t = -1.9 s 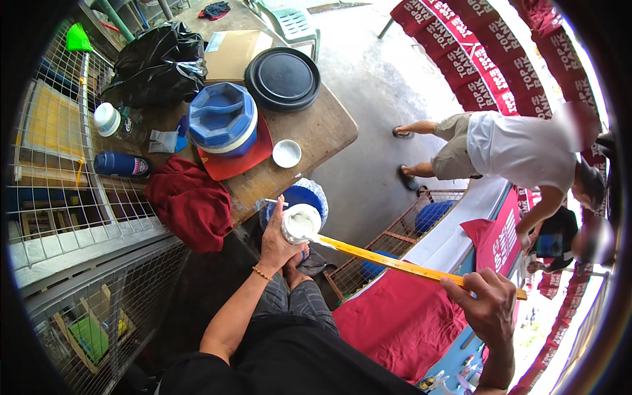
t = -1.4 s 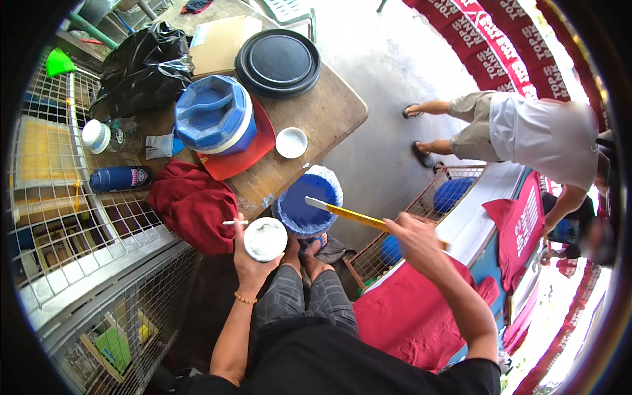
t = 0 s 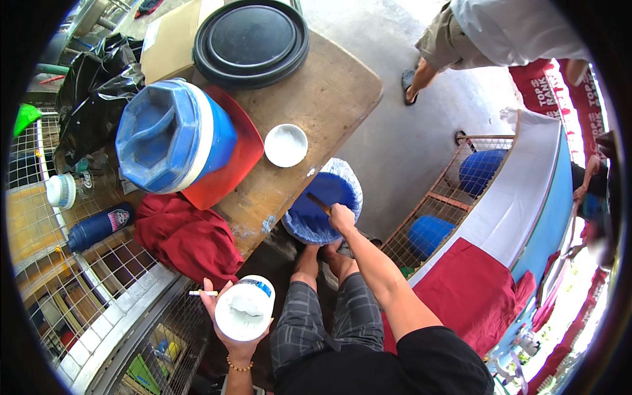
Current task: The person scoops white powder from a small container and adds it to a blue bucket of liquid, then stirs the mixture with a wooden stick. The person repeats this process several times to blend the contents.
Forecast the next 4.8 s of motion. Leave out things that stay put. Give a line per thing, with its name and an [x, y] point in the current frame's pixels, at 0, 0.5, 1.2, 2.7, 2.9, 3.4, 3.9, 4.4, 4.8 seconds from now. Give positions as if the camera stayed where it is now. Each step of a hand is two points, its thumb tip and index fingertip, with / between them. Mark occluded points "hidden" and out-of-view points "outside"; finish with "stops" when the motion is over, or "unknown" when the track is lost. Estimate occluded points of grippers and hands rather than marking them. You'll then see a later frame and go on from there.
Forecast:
small white plastic tub: [245, 308] [271, 286] [330, 255] [312, 245] [297, 262] [245, 306] [236, 308] [241, 311] [262, 287]
yellow wooden ruler stick: [322, 204] [349, 214] [476, 283] [493, 355] [493, 306] [355, 197] [340, 187] [332, 195] [386, 200]
cigarette: [202, 293] [235, 266] [294, 227] [265, 224] [251, 239] [200, 288] [194, 295] [199, 295] [223, 268]
left hand: [276, 320]/[200, 290] [290, 298]/[236, 263] [331, 272]/[299, 227] [328, 265]/[265, 222] [318, 277]/[250, 238] [277, 320]/[200, 284] [267, 320]/[192, 291] [271, 325]/[195, 293] [281, 299]/[223, 265]
right hand: [333, 213]/[333, 213] [382, 235]/[377, 226] [539, 305]/[543, 292] unknown

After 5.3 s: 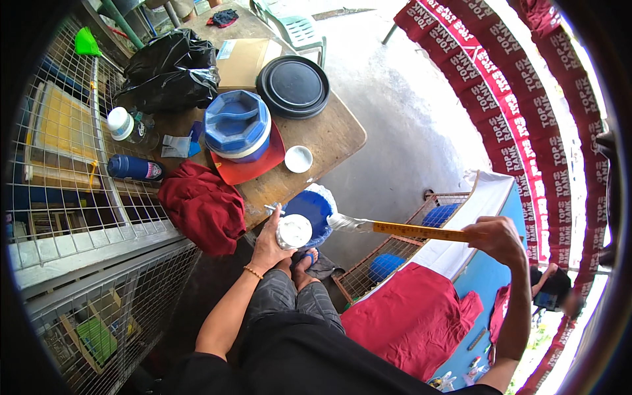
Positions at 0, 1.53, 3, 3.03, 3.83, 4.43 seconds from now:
small white plastic tub: [293, 232] [304, 211] [244, 253] [244, 253] [273, 238] [315, 229]
yellow wooden ruler stick: [415, 231] [428, 254] [300, 226] [301, 225] [350, 233] [418, 249]
cigarette: [274, 208] [277, 190] [214, 233] [215, 233] [249, 215] [294, 200]
left hand: [294, 250]/[276, 205] [311, 232]/[277, 186] [261, 268]/[212, 229] [261, 268]/[213, 229] [279, 255]/[252, 211] [314, 246]/[298, 198]
right hand: [470, 245]/[466, 233] [485, 278]/[477, 265] [308, 226]/[307, 228] [308, 227]/[308, 228] [378, 254]/[377, 245] [478, 271]/[476, 258]

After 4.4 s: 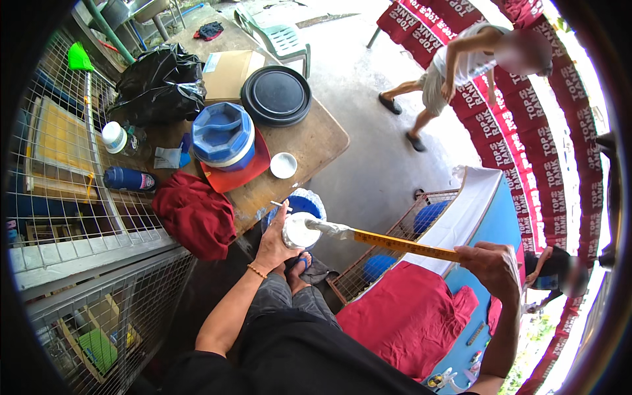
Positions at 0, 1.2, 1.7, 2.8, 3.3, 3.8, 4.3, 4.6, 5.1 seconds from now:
small white plastic tub: [301, 231] [294, 213] [260, 219] [243, 226] [248, 236] [286, 237] [308, 239] [302, 228] [292, 216]
yellow wooden ruler stick: [400, 245] [409, 257] [378, 237] [299, 224] [343, 224] [399, 236] [402, 247] [393, 265] [406, 261]
cigarette: [279, 204] [266, 192] [234, 204] [204, 227] [219, 226] [266, 213] [285, 207] [274, 202] [266, 192]
left hand: [301, 248]/[283, 202] [304, 234]/[267, 187] [275, 238]/[235, 200] [253, 265]/[203, 225] [257, 260]/[221, 222] [288, 255]/[268, 210] [308, 253]/[288, 206] [309, 245]/[278, 198] [302, 233]/[269, 189]
right hand: [462, 263]/[458, 250] [463, 284]/[452, 267] [419, 251]/[408, 238] [302, 224]/[303, 226] [361, 225]/[355, 224] [458, 251]/[451, 236] [441, 255]/[426, 246] [417, 283]/[402, 267] [446, 284]/[430, 270]

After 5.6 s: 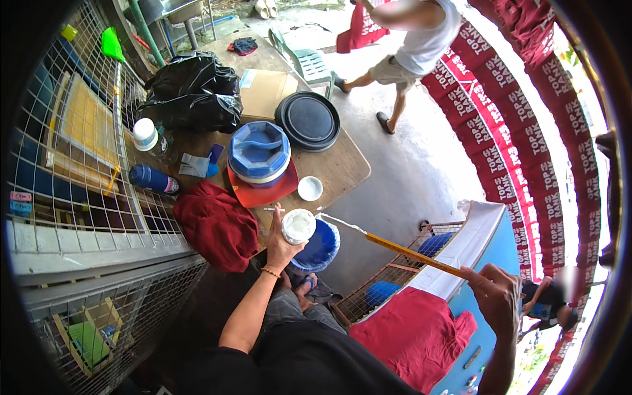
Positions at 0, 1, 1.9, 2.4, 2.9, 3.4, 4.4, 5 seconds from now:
small white plastic tub: [298, 226] [281, 220] [278, 228] stops
yellow wooden ruler stick: [410, 254] [390, 250] [457, 287] [457, 291] [493, 323] [506, 323] [525, 290] [536, 269]
cigarette: [272, 209] hidden [345, 248] [358, 245] [390, 213] [417, 175] [499, 179] [503, 193]
left hand: [305, 241]/[275, 206] [275, 233]/[258, 210] [342, 276]/[349, 250] [353, 266]/[358, 249] [383, 237]/[389, 217] [413, 191]/[416, 177] [491, 181]/[500, 180] [498, 194]/[502, 197]
right hand: [471, 284]/[464, 269] [388, 306]/[395, 289] [420, 332]/[431, 322] [422, 330]/[436, 322] [473, 332]/[477, 328] [496, 320]/[496, 323] [517, 280]/[516, 287] [530, 252]/[529, 261]

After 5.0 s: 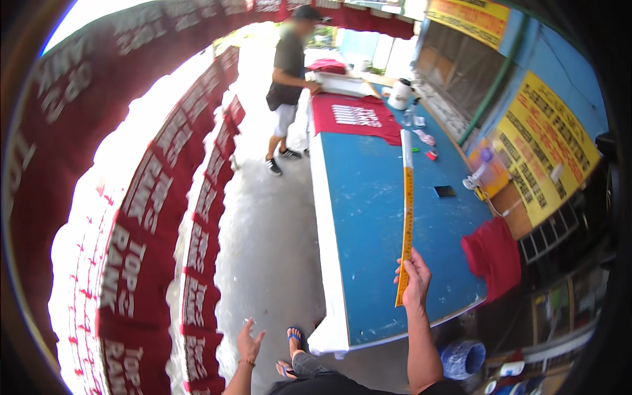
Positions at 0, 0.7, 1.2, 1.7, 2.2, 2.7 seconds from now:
yellow wooden ruler stick: [408, 217] [416, 171] [428, 178] [420, 153] [422, 139] [414, 113]
cigarette: [248, 321] [341, 147] [305, 68] [335, 62] hidden hidden
left hand: [266, 330]/[253, 316] [233, 154]/[333, 148] [251, 63]/[295, 62] [299, 49]/[329, 52] [375, 74]/[381, 75] [406, 94]/[411, 83]
right hand: [406, 259]/[408, 245] [400, 211]/[408, 202] [393, 198]/[406, 199] [389, 162]/[400, 164] [385, 143]/[395, 146] [384, 112]/[393, 114]

